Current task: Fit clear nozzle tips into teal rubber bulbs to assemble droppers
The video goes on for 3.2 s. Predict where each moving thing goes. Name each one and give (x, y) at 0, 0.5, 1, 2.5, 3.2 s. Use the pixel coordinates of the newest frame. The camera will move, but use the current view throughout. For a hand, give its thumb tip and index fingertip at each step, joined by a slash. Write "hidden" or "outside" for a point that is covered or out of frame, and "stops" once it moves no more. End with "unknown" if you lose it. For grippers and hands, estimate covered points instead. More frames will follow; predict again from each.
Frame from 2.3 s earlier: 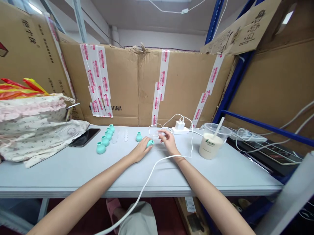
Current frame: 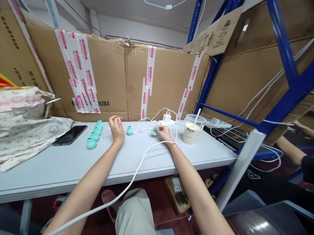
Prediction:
teal rubber bulb: (155, 131) (167, 126) stops
clear nozzle tip: (159, 130) (167, 120) stops
left hand: (119, 119)/(123, 118) (122, 120)/(126, 120) (124, 120)/(127, 120) (127, 121)/(129, 126) (126, 121)/(129, 126)
right hand: (154, 129)/(155, 128) (166, 128)/(167, 125) (164, 122)/(169, 115) (153, 133)/(149, 132) (151, 133)/(148, 133)

